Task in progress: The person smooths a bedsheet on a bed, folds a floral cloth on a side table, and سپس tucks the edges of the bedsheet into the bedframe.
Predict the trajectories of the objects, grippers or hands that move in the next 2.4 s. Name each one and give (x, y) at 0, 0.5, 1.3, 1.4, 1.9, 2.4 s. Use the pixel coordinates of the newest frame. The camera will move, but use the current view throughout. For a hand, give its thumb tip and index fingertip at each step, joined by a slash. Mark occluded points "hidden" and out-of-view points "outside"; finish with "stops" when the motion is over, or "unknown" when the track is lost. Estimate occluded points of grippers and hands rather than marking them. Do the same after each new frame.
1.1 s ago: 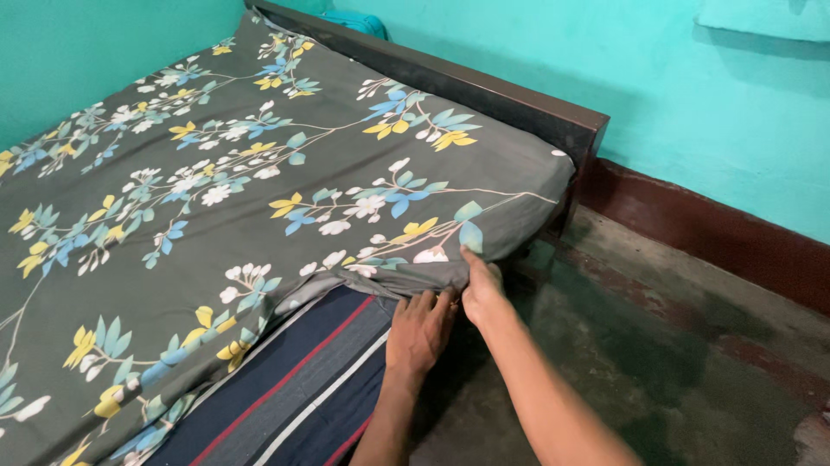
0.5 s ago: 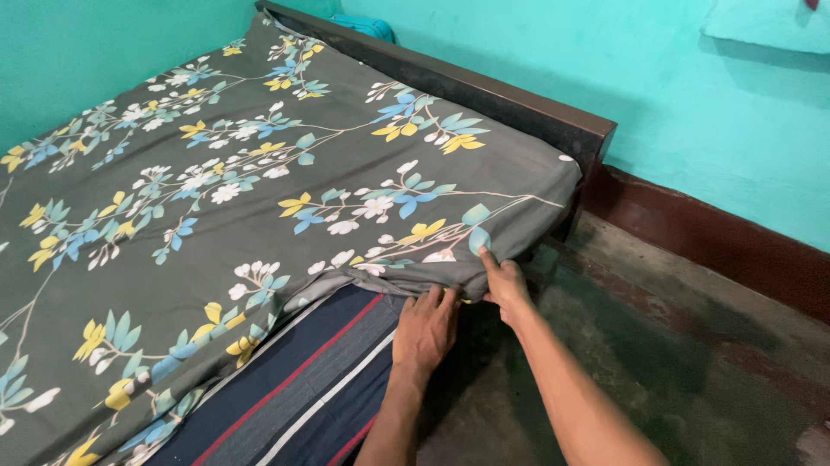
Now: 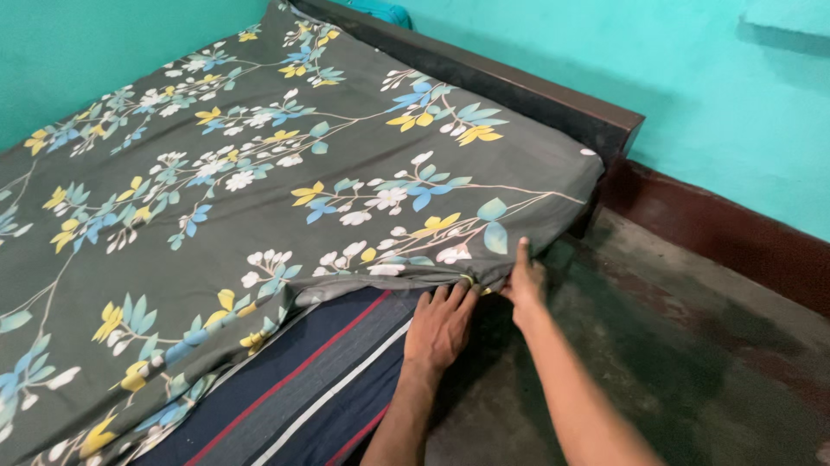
left hand: (469, 315)/(475, 286) (468, 317)/(477, 285) (469, 315)/(477, 278) (471, 311)/(474, 276) (475, 312)/(458, 295) (479, 311)/(458, 302)
right hand: (520, 241)/(509, 260) (527, 240)/(519, 252) (532, 250)/(542, 248) (522, 253)/(543, 246) (460, 290)/(449, 257) (448, 248)/(436, 221)

